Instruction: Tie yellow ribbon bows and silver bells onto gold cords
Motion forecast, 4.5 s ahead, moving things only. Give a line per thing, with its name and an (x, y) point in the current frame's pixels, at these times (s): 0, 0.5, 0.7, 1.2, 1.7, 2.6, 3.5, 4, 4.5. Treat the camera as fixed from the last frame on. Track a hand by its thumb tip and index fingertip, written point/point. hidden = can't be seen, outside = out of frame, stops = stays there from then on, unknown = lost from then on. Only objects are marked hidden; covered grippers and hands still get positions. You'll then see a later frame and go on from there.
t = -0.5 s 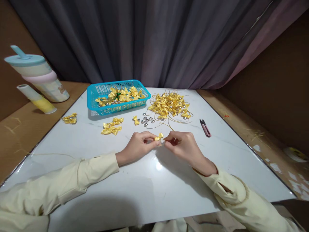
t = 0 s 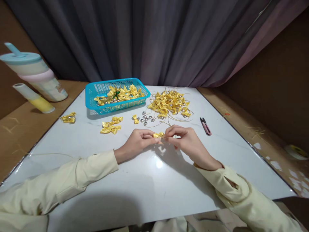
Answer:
yellow ribbon bow with bell and gold cord: (158, 135) (157, 134) (155, 131) (155, 130) (157, 130) (159, 130) (158, 132) (161, 140) (162, 147)
left hand: (161, 140)/(159, 143) (158, 137)/(157, 139) (158, 135)/(156, 137) (157, 134)/(156, 136) (158, 134)/(158, 134) (159, 134)/(157, 135) (160, 134)/(156, 138) (162, 142)/(161, 145) (164, 148)/(162, 153)
right hand: (166, 139)/(167, 141) (166, 138)/(164, 138) (161, 142)/(163, 132) (155, 138)/(160, 137) (155, 138)/(154, 142) (157, 138)/(159, 147) (156, 140)/(159, 143) (162, 134)/(164, 128) (160, 142)/(161, 130)

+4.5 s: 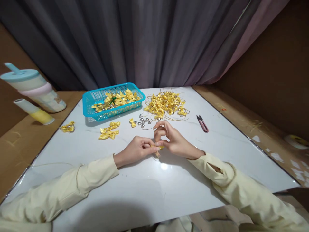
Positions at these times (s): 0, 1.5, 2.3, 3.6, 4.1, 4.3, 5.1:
yellow ribbon bow with bell and gold cord: (158, 148) (159, 146) (157, 143) (159, 151) (159, 147) (157, 142) (155, 150)
left hand: (160, 148)/(159, 154) (160, 148)/(159, 151) (158, 144)/(157, 147) (160, 154)/(160, 158) (161, 149)/(159, 152) (159, 144)/(156, 147) (158, 142)/(162, 149)
right hand: (156, 143)/(156, 131) (157, 138)/(162, 127) (156, 135)/(161, 125) (160, 128)/(163, 121) (162, 124)/(167, 118) (161, 125)/(164, 118) (150, 116)/(154, 111)

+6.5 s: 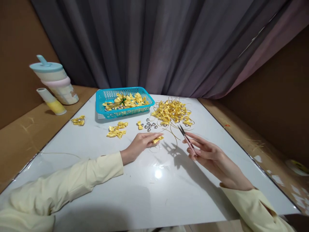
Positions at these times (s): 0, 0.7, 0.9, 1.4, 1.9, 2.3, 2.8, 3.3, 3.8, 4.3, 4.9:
yellow ribbon bow with bell and gold cord: (158, 139) (156, 140) (155, 140) (155, 139) (156, 139) (159, 137) (159, 138) (159, 141) (166, 146) (160, 144) (163, 138)
pink thread snips: (187, 140) (170, 143) (169, 142) (166, 141) (163, 140) (162, 138) (164, 136) (202, 138) (213, 144) stops
left hand: (159, 135)/(163, 134) (159, 134)/(163, 133) (158, 133)/(163, 132) (158, 133)/(163, 132) (158, 133)/(160, 139) (158, 137)/(156, 143) (159, 136)/(157, 143) (157, 138)/(157, 143) (162, 146)/(162, 155) (153, 124)/(149, 135) (161, 140)/(159, 138)
right hand: (195, 149)/(187, 134) (167, 145)/(165, 141) (167, 144)/(165, 143) (163, 142)/(163, 147) (161, 142)/(160, 142) (162, 143)/(161, 140) (165, 141)/(164, 135) (201, 142)/(203, 141) (165, 148)/(159, 144) (165, 143)/(162, 144) (163, 134)/(154, 122)

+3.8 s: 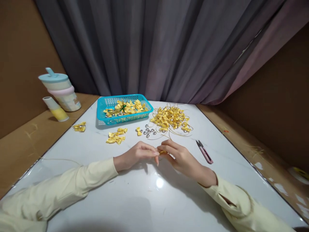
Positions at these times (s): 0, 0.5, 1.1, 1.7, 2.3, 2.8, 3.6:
yellow ribbon bow with bell and gold cord: (162, 152) (156, 149) (159, 144) (153, 142) (154, 145) (151, 139) (152, 140)
left hand: (158, 152)/(158, 161) (150, 131)/(146, 141) (156, 146)/(156, 144) (154, 140)/(157, 141) (157, 149)/(153, 153) (154, 140)/(152, 146) (155, 141)/(151, 150)
right hand: (162, 154)/(156, 150) (161, 149)/(158, 150) (159, 140)/(150, 129) (165, 139)/(152, 121) (160, 136)/(151, 129) (162, 135)/(152, 127) (167, 138)/(152, 131)

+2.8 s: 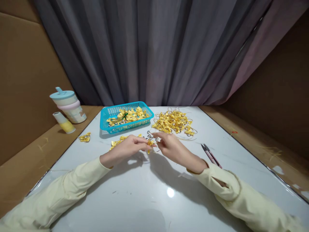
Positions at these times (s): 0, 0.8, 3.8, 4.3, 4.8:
short gold cord piece: hidden hidden hidden (139, 160) (142, 144)
left hand: (152, 147)/(151, 154) (153, 148)/(151, 158) (177, 204)/(166, 209) (166, 212)/(159, 217) (172, 211)/(164, 215)
right hand: (161, 141)/(151, 134) (166, 144)/(152, 137) (128, 166)/(131, 170) (140, 154)/(141, 154) (136, 147)/(143, 148)

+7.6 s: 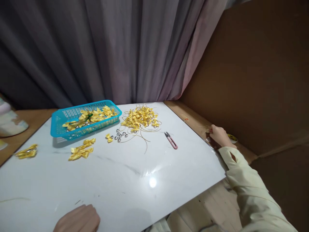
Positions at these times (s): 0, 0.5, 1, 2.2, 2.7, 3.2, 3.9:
short gold cord piece: hidden hidden hidden (137, 143) (134, 139) (132, 139) hidden

